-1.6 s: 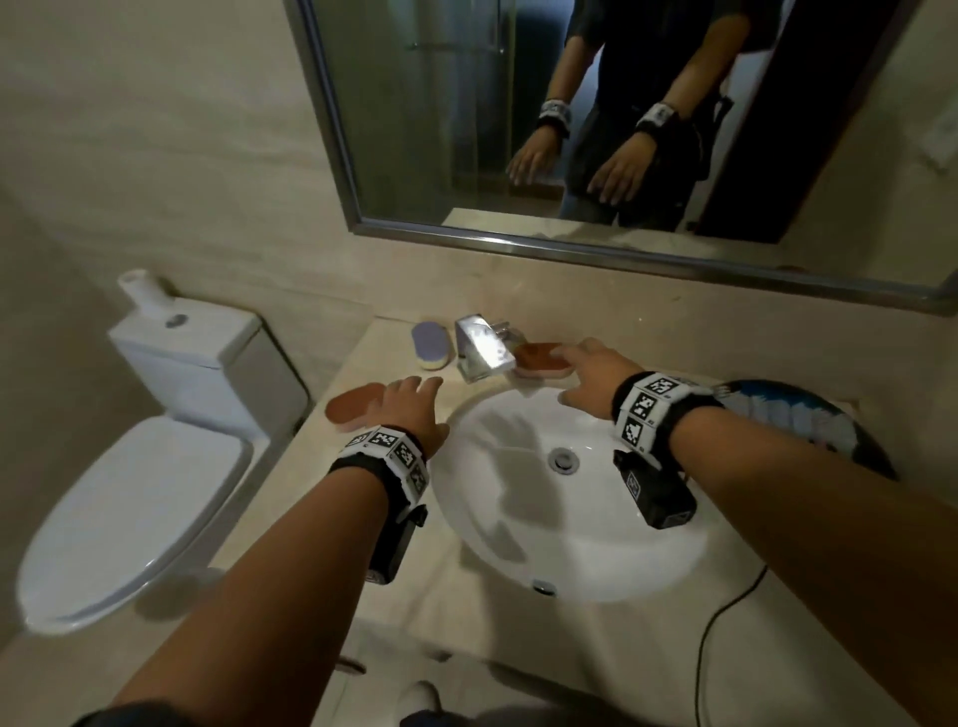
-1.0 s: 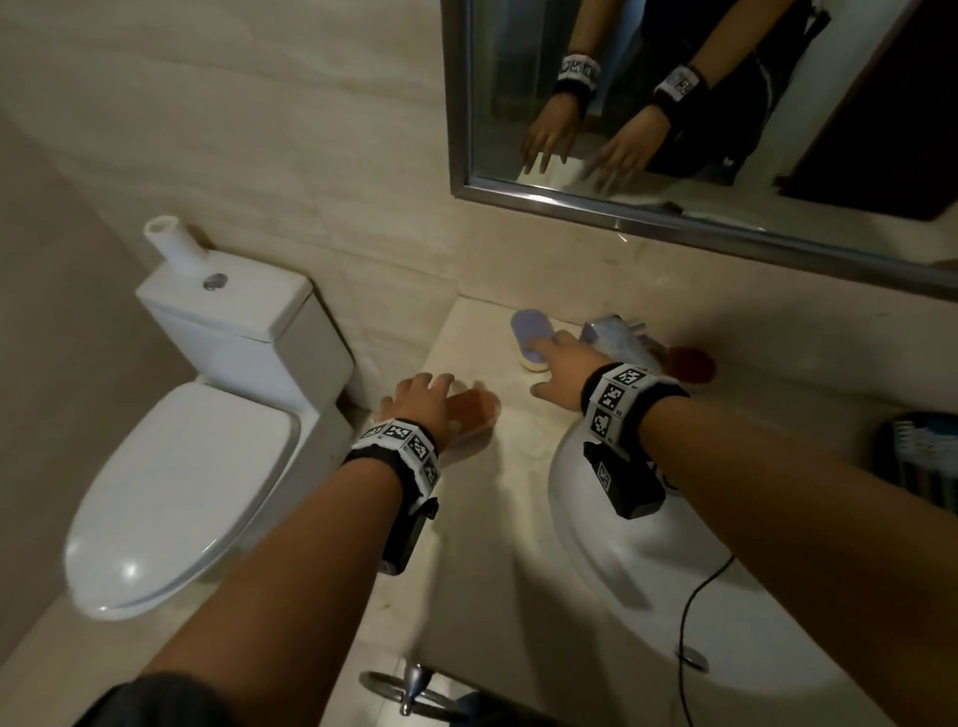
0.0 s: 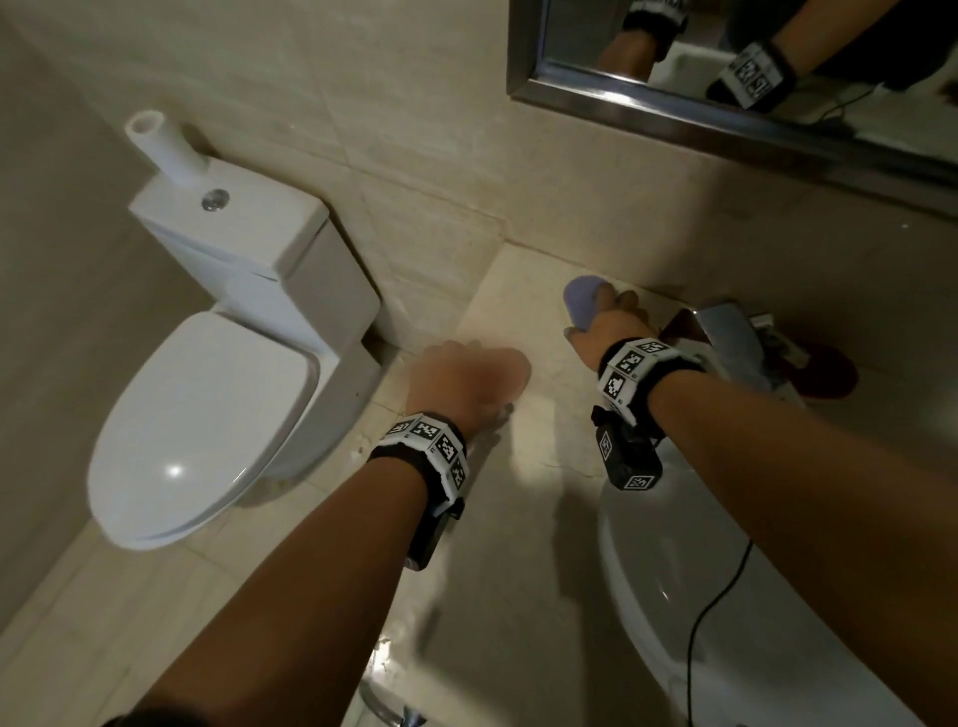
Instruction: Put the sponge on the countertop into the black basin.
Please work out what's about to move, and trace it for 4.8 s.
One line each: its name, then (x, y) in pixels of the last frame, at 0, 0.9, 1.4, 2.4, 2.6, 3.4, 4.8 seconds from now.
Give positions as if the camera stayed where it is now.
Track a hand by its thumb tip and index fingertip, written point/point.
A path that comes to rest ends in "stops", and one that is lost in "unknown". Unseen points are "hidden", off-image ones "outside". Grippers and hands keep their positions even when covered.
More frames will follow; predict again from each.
orange oval sponge: (501, 376) (467, 391) (493, 527) outside outside outside outside
purple and yellow oval sponge: (584, 301) (577, 334) (648, 458) outside outside outside hidden
left hand: (506, 407)/(474, 347) (465, 429)/(440, 367) (499, 592)/(466, 491) outside outside outside (862, 479)/(856, 403)
right hand: (572, 326)/(610, 289) (561, 388)/(601, 314) (608, 569)/(686, 446) outside outside outside outside

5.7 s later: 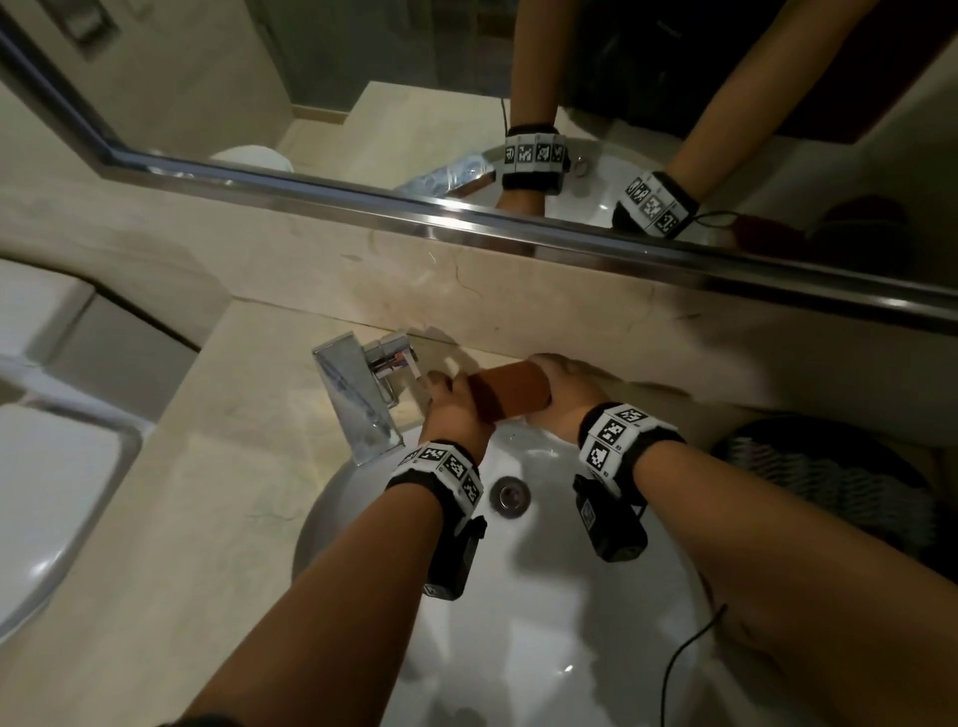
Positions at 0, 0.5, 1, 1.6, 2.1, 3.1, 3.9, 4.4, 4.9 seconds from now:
orange oval sponge: (507, 390) (589, 421) (792, 557) (820, 625) (800, 605) stops
orange and gray oval sponge: outside outside outside outside outside outside outside (953, 640) (934, 652)
left hand: (488, 425)/(461, 376) (568, 461)/(540, 388) (747, 592)/(734, 502) (780, 655)/(762, 556) outside/(957, 686) outside outside (939, 689)/(935, 599) (912, 678)/(913, 617)
right hand: (522, 405)/(527, 363) (602, 462)/(607, 387) (801, 612)/(817, 514) (827, 680)/(845, 572) outside outside outside outside outside

